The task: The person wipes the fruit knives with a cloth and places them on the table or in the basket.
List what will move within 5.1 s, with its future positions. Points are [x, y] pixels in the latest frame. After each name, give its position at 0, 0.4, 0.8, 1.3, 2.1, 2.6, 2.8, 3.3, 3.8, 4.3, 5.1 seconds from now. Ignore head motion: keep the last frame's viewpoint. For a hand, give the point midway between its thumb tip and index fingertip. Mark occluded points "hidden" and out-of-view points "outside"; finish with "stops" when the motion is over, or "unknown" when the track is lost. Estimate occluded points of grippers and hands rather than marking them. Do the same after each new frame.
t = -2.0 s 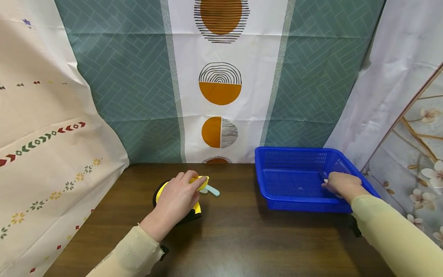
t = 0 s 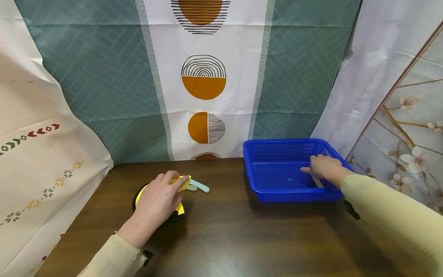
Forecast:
yellow cloth with black edge: [164, 199] [163, 198] [154, 201] [142, 206] [135, 209] [135, 207] [137, 206] [139, 205] [139, 205] [142, 204] [149, 200]
left hand: [181, 186] [180, 186] [172, 188] [162, 191] [154, 194] [155, 193] [157, 192] [158, 190] [158, 189] [161, 189] [167, 185]
right hand: [307, 165] [283, 158] [261, 163] [228, 177] [196, 191] [195, 189] [196, 188] [198, 189] [200, 188] [205, 190] [211, 189]

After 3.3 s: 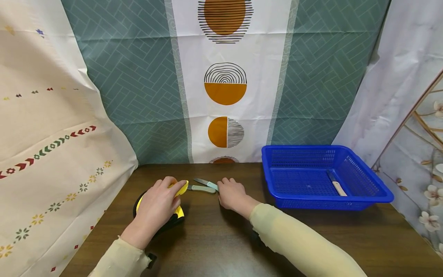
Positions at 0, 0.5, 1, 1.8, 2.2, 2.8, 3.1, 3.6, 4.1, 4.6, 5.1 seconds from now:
yellow cloth with black edge: [162, 202] [162, 202] [165, 202] [172, 198] [179, 195] [196, 194] [202, 192] [208, 194] [209, 198] [205, 195] [199, 193]
fruit knife with mint blue handle: [211, 185] [210, 185] [215, 184] [217, 183] [224, 183] [240, 181] [244, 183] [242, 184] [242, 189] [242, 187] [243, 185]
left hand: [180, 190] [180, 188] [183, 188] [188, 184] [195, 181] [212, 179] [220, 177] [227, 181] [229, 187] [224, 184] [217, 180]
right hand: [217, 191] [218, 191] [223, 193] [229, 192] [237, 193] [250, 191] [252, 193] [251, 194] [248, 196] [250, 194] [252, 191]

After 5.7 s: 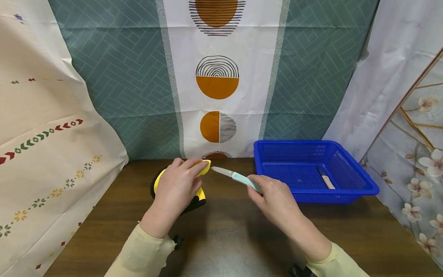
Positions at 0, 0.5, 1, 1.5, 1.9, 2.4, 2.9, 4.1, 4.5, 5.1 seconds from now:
yellow cloth with black edge: [183, 184] [197, 191] [200, 194] [196, 191] [190, 189] [182, 184] [199, 193] [189, 189] [183, 186] [181, 185]
left hand: [201, 171] [217, 180] [221, 183] [215, 180] [210, 177] [202, 172] [218, 180] [208, 176] [201, 173] [199, 170]

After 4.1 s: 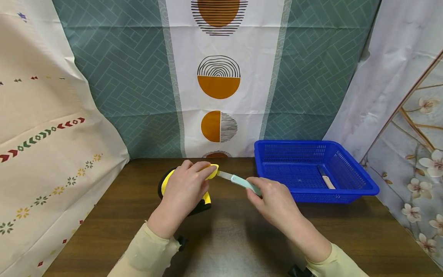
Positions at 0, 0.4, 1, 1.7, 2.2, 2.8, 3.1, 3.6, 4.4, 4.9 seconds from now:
yellow cloth with black edge: [190, 188] [184, 185] [182, 184] [189, 186] [200, 192] [205, 196] [202, 194] [195, 190] [190, 187] [206, 196]
left hand: [209, 175] [202, 172] [200, 169] [208, 172] [219, 180] [226, 185] [222, 182] [214, 177] [209, 174] [227, 184]

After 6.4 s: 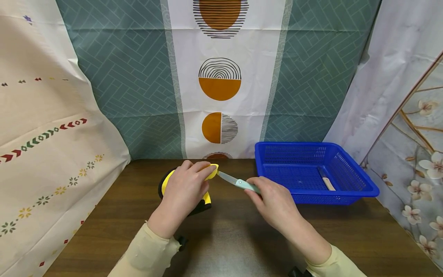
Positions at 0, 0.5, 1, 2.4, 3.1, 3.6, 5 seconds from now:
yellow cloth with black edge: [190, 188] [197, 188] [207, 196] [190, 187] [182, 188] [178, 189] [166, 195]
fruit knife with mint blue handle: [239, 183] [242, 181] [241, 183] [245, 180] [284, 165] [300, 163] hidden
left hand: [208, 174] [216, 176] [227, 184] [209, 174] [201, 176] [198, 177] [185, 181]
right hand: [244, 189] [245, 188] [244, 189] [250, 186] [290, 171] [306, 170] unknown

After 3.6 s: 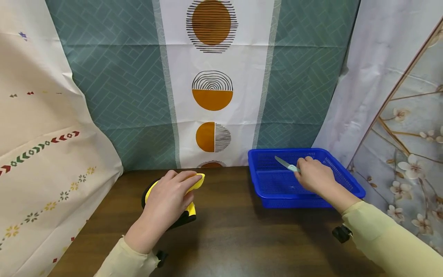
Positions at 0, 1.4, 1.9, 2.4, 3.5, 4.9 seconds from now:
yellow cloth with black edge: [174, 198] [163, 204] [161, 205] [158, 207] [143, 212] [128, 215]
fruit knife with mint blue handle: [291, 168] hidden hidden [296, 186] stops
left hand: [194, 185] [181, 189] [179, 190] [176, 192] [162, 196] [149, 198]

